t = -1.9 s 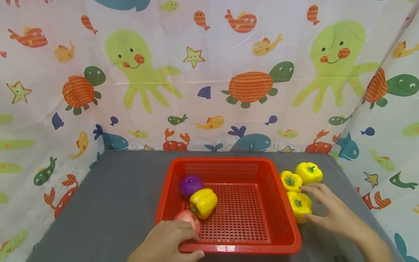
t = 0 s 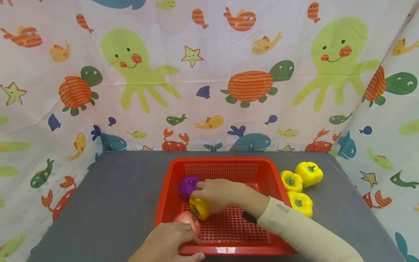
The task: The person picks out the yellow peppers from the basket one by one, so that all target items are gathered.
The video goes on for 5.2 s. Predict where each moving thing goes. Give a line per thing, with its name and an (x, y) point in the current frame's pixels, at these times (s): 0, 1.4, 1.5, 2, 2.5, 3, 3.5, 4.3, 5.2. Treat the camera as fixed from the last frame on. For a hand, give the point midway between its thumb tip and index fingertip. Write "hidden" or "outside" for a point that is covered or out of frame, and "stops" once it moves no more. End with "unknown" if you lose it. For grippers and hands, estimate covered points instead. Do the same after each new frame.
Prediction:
yellow bell pepper: (202, 206) (209, 214) (209, 213) (209, 213) (212, 210) (220, 204) (229, 201) (248, 198) (280, 194)
right hand: (201, 205) (211, 218) (211, 216) (211, 217) (213, 213) (220, 208) (227, 204) (243, 202) (273, 196)

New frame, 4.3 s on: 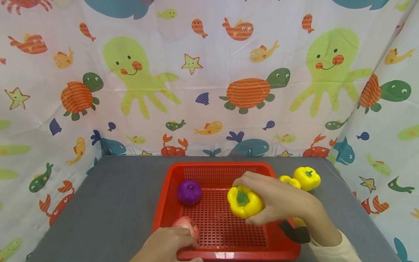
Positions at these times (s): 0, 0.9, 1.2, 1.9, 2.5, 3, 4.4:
yellow bell pepper: (245, 202) (277, 198) (286, 197) (309, 198) (325, 200) (326, 201) (318, 204)
right hand: (241, 205) (271, 199) (280, 199) (301, 198) (315, 199) (318, 199) (317, 203)

